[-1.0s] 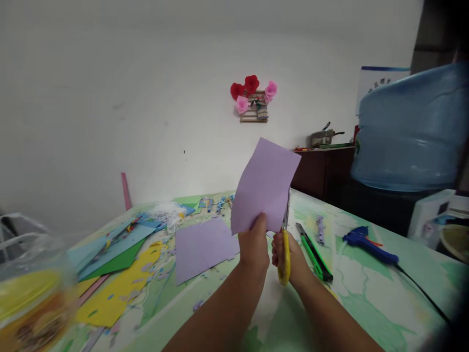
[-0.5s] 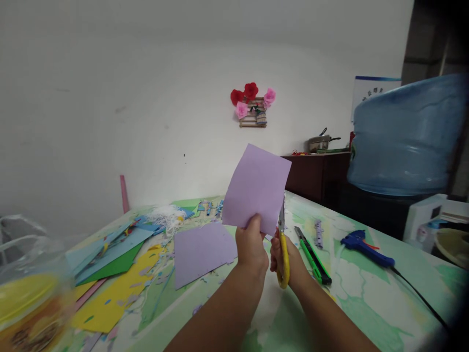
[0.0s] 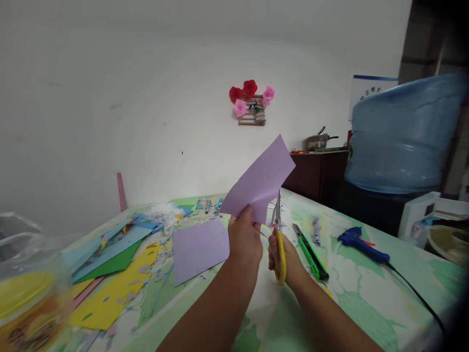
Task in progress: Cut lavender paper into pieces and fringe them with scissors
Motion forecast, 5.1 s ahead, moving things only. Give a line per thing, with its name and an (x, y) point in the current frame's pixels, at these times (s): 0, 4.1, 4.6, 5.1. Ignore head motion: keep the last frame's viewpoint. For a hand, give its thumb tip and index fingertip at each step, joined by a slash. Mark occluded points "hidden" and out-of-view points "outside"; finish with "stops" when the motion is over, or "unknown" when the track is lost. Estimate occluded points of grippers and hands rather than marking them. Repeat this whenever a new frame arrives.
lavender paper sheet: (260, 182) (242, 207) (247, 228) (263, 222)
scissors with yellow and red handles: (278, 233) (284, 230) (288, 229) (302, 225)
left hand: (251, 205)/(245, 198) (237, 213)/(236, 210) (235, 231)/(236, 228) (239, 228)/(234, 224)
right hand: (262, 240)/(260, 237) (273, 232)/(272, 230) (271, 231)/(269, 228) (284, 224)/(282, 219)

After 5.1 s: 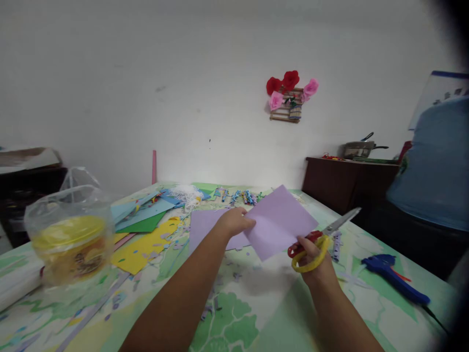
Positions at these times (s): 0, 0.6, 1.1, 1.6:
lavender paper sheet: (280, 222) (286, 206) (255, 168) (269, 169)
scissors with yellow and red handles: (322, 236) (325, 236) (274, 245) (280, 246)
left hand: (255, 222)/(250, 217) (280, 218)/(281, 222) (252, 188)/(256, 193) (261, 190)/(263, 195)
right hand: (302, 229)/(300, 224) (296, 232)/(297, 237) (262, 251)/(268, 260) (266, 252)/(266, 255)

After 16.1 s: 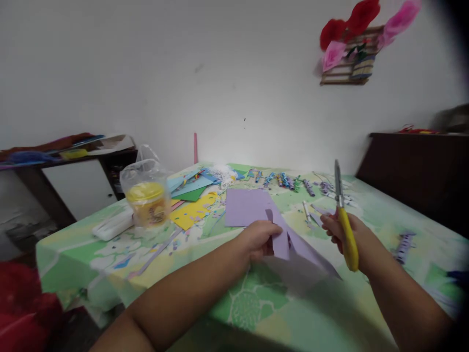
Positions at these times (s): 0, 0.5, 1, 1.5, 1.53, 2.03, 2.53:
lavender paper sheet: (299, 249) (281, 284) (291, 285) stops
scissors with yellow and red handles: (285, 242) (274, 241) (279, 239) stops
left hand: (285, 236)/(286, 234) (266, 279)/(272, 272) (257, 299)/(258, 286) (267, 290)/(267, 291) (268, 289)/(267, 290) (257, 287)/(255, 286) (262, 277)/(266, 277)

